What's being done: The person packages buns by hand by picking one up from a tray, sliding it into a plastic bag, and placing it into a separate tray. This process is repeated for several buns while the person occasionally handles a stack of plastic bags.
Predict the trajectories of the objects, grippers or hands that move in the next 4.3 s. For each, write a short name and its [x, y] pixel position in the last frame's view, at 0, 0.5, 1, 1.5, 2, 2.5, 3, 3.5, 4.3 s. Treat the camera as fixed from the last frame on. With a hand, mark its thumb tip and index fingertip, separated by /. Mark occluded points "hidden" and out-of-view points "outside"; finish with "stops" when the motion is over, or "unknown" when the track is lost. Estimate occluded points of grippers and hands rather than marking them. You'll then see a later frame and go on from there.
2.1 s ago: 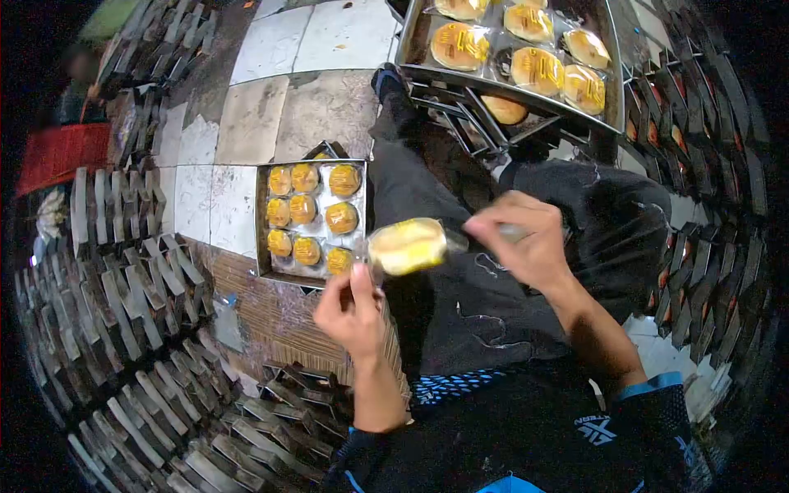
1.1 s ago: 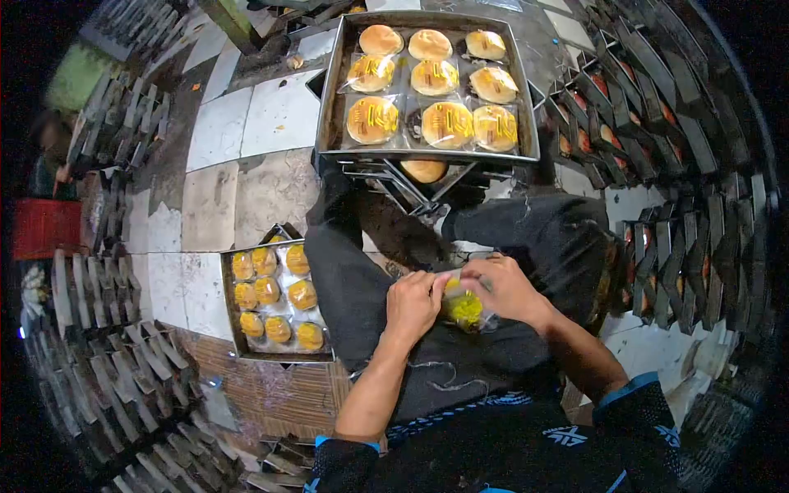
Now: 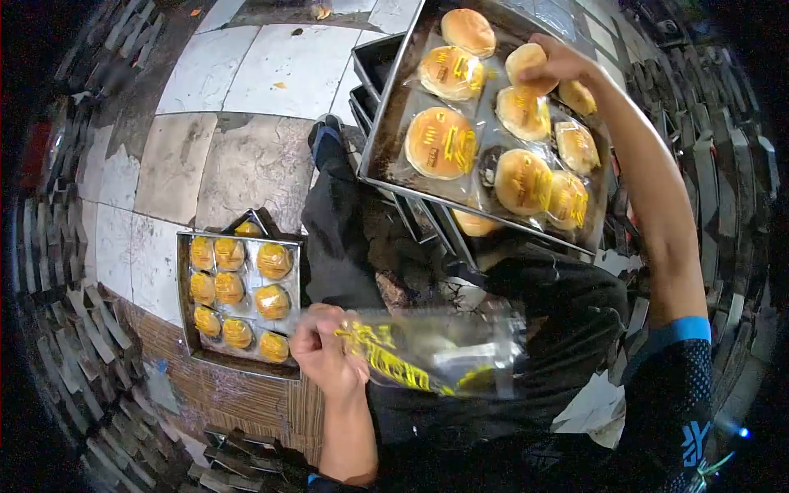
round golden bun: [529, 67] [506, 369] [403, 422] [377, 420] [467, 467] [394, 385] [384, 403] [477, 201] [537, 66]
clear printed plastic bag: [425, 354] [462, 335] [387, 388] [356, 373] [449, 427] [392, 370] [381, 396] [473, 196] [537, 66]
left hand: [323, 321]/[335, 324] [436, 368]/[418, 324] [356, 477]/[416, 410] [340, 472]/[391, 423] [423, 489]/[421, 480] [367, 413]/[366, 414] [348, 449]/[347, 447] [300, 388]/[305, 373] [509, 386]/[498, 367]
right hand: [519, 69]/[528, 58] [528, 409]/[522, 372] [490, 491]/outside [502, 490]/[498, 491] [529, 474]/[531, 464] [422, 401]/[431, 393] [463, 377]/[462, 383] [520, 215]/[510, 191] [522, 381]/[525, 374]

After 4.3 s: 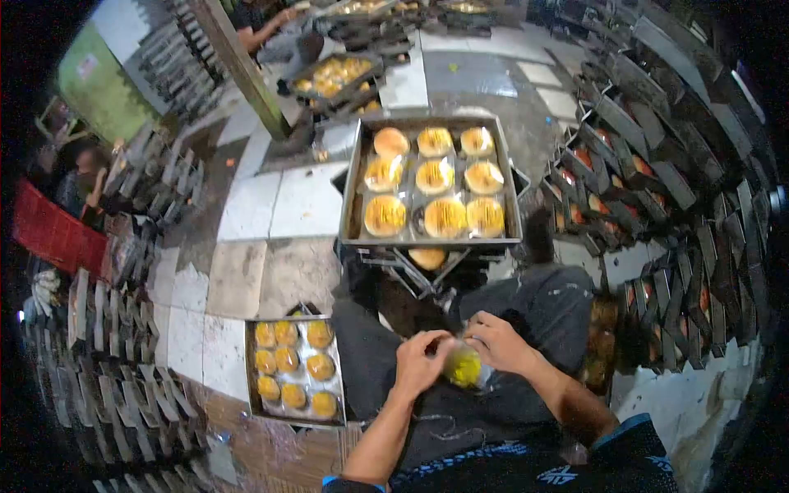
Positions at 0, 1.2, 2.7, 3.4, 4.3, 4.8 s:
round golden bun: [391, 142] [411, 139] [379, 344] [346, 345] [331, 369] [341, 337]
clear printed plastic bag: [462, 357] [341, 298] [385, 359] [341, 351] [331, 373] [341, 346]
left hand: [455, 343]/[444, 332] [318, 312]/[325, 311] [342, 351]/[371, 325] [327, 367]/[324, 364] [297, 392]/[297, 388] [335, 357]/[331, 355]
right hand: [471, 341]/[469, 334] [404, 133]/[411, 131] [424, 364]/[424, 352] [382, 340]/[386, 335] [392, 350]/[381, 344] [372, 337]/[375, 329]

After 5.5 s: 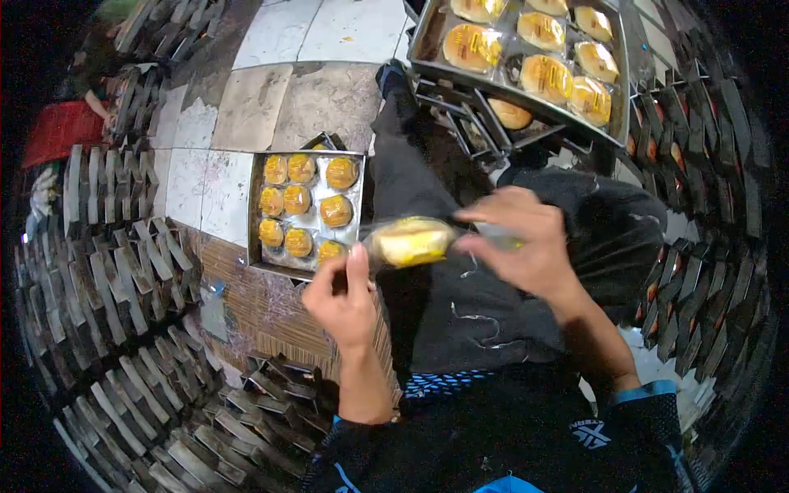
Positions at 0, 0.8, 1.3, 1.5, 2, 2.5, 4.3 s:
round golden bun: [411, 242] [283, 261] stops
clear printed plastic bag: [411, 242] [283, 261] stops
square metal baking tray: [530, 49] [537, 47] [501, 58] [415, 129] [267, 220] [296, 218] [298, 215]
left hand: [355, 251]/[363, 264] [398, 171]/[390, 173] [286, 212]/[310, 201] [223, 303]/[254, 260] [289, 302]/[296, 295] [338, 260]/[344, 265] [380, 145]/[385, 145]
right hand: [466, 241]/[466, 215] [631, 98]/[651, 97] [635, 207]/[617, 184] [613, 229]/[598, 186] [533, 208]/[510, 175] [559, 185]/[551, 173] [557, 42]/[549, 47]

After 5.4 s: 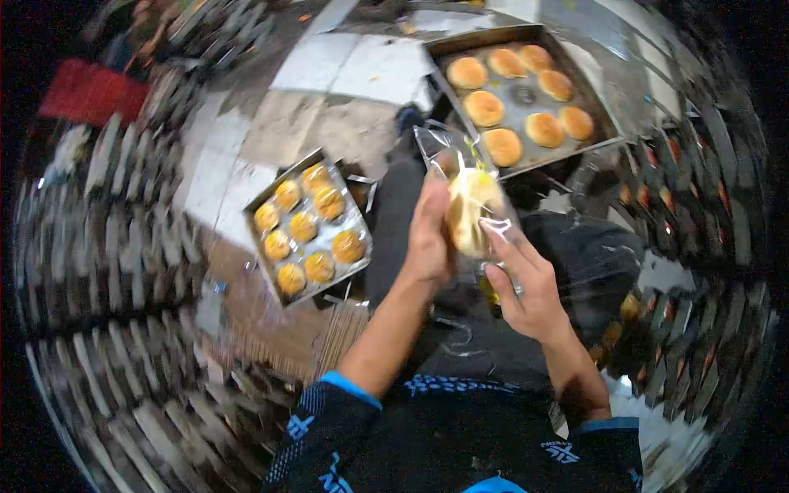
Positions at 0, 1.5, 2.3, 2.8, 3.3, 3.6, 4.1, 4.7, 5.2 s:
bun in printed wrapper: [329, 202] [329, 202] [329, 202] [329, 202] [329, 202] [319, 223] [378, 230] [528, 96] [528, 96]
round golden bun: [476, 212] [435, 245] [424, 262] [442, 219] [494, 189] [384, 198] [331, 214] stops
clear printed plastic bag: [466, 191] [441, 262] [425, 267] [448, 220] [497, 190] [387, 199] [331, 214] stops
left hand: [435, 179]/[452, 157] [378, 242]/[370, 240] [367, 260]/[370, 266] [341, 229]/[346, 229] [327, 221]/[323, 226] [302, 236]/[300, 240] [321, 234]/[319, 229] [480, 245]/[484, 236] [478, 217]/[479, 215]
right hand: [491, 262]/[487, 223] [476, 213]/[477, 203] [452, 234]/[457, 251] [416, 227]/[413, 193] [444, 164]/[454, 141] [334, 172]/[340, 155] [388, 209]/[383, 185] [532, 148]/[536, 153] [569, 206]/[567, 199]

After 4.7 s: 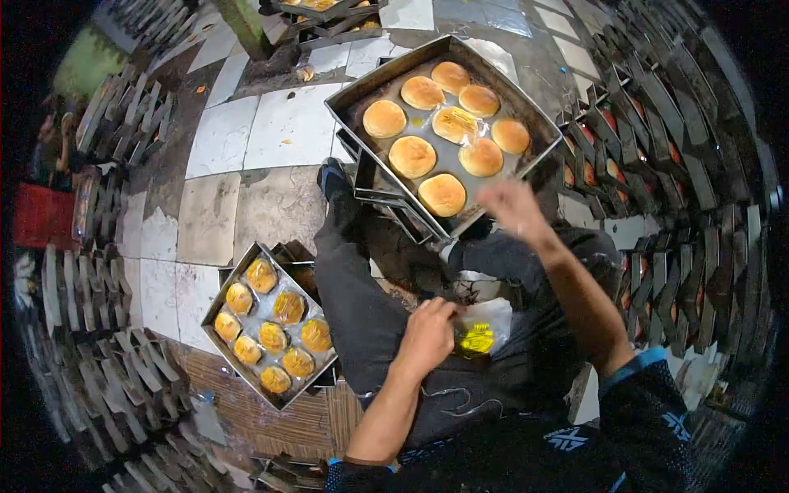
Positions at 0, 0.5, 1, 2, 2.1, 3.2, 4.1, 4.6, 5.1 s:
round golden bun: [441, 195] [441, 195] [437, 192] [417, 310] [405, 311] [432, 373] [397, 351] [365, 330] [374, 311]
clear printed plastic bag: hidden [484, 287] [376, 292] [400, 297] [392, 297] [426, 357] [393, 351] [365, 335] [377, 322]
left hand: [457, 321]/[458, 310] [448, 301]/[448, 296] [322, 287]/[328, 288] [416, 358]/[413, 309] [397, 355]/[408, 308] [396, 393]/[391, 386] [362, 387]/[360, 386] [321, 350]/[323, 349] [340, 347]/[336, 345]
right hand: [482, 200]/[486, 201] [542, 267]/[539, 259] [430, 204]/[440, 175] [464, 400]/[443, 381] [463, 403]/[443, 384] [481, 361]/[483, 353] [429, 340]/[440, 349] [413, 339]/[402, 306] [413, 323]/[409, 311]

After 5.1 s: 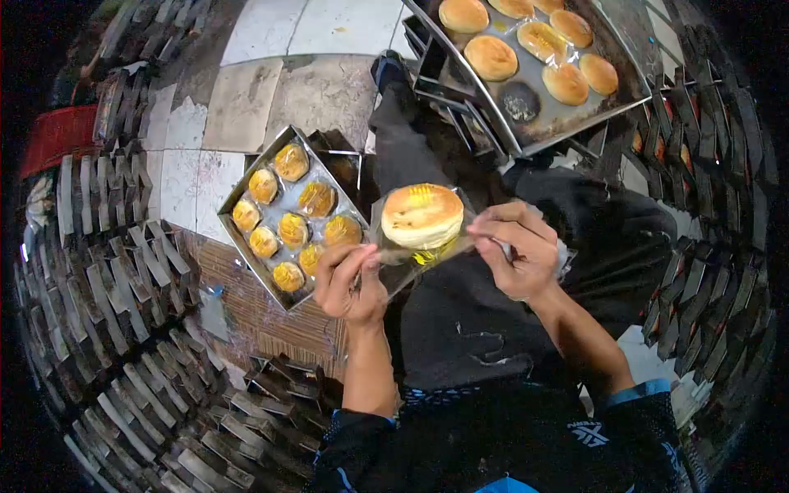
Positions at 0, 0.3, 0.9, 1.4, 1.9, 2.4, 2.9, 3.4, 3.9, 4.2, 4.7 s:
round golden bun: [422, 216] [421, 196] [429, 259] [579, 130] [520, 105] stops
clear printed plastic bag: [422, 229] [421, 203] [429, 259] [579, 132] [520, 105] stops
round golden bun: [565, 83] [565, 83] [565, 83] [565, 83] [565, 83] [565, 83] [571, 89] [514, 268] [469, 261] [438, 225] [496, 246]
clear printed plastic bag: hidden hidden hidden hidden [534, 270] [479, 192] [475, 190] [516, 252] [481, 306] [448, 266] [501, 275]
left hand: [374, 252]/[369, 248] [380, 219]/[377, 220] [401, 290]/[380, 252] [528, 224]/[502, 182] [535, 248]/[522, 244] [409, 186]/[409, 190] [397, 169]/[405, 165] [459, 252]/[483, 181] [412, 296]/[471, 222] [392, 251]/[453, 190] [448, 265]/[487, 220]
right hand: [472, 240]/[473, 224] [441, 179]/[462, 182] [478, 310]/[495, 307] [599, 138]/[601, 123] [551, 254]/[550, 248] [587, 162]/[586, 153] [567, 89]/[582, 83] [532, 328]/[532, 303] [513, 385]/[506, 377] [530, 452]/[536, 440] [552, 309]/[565, 295]

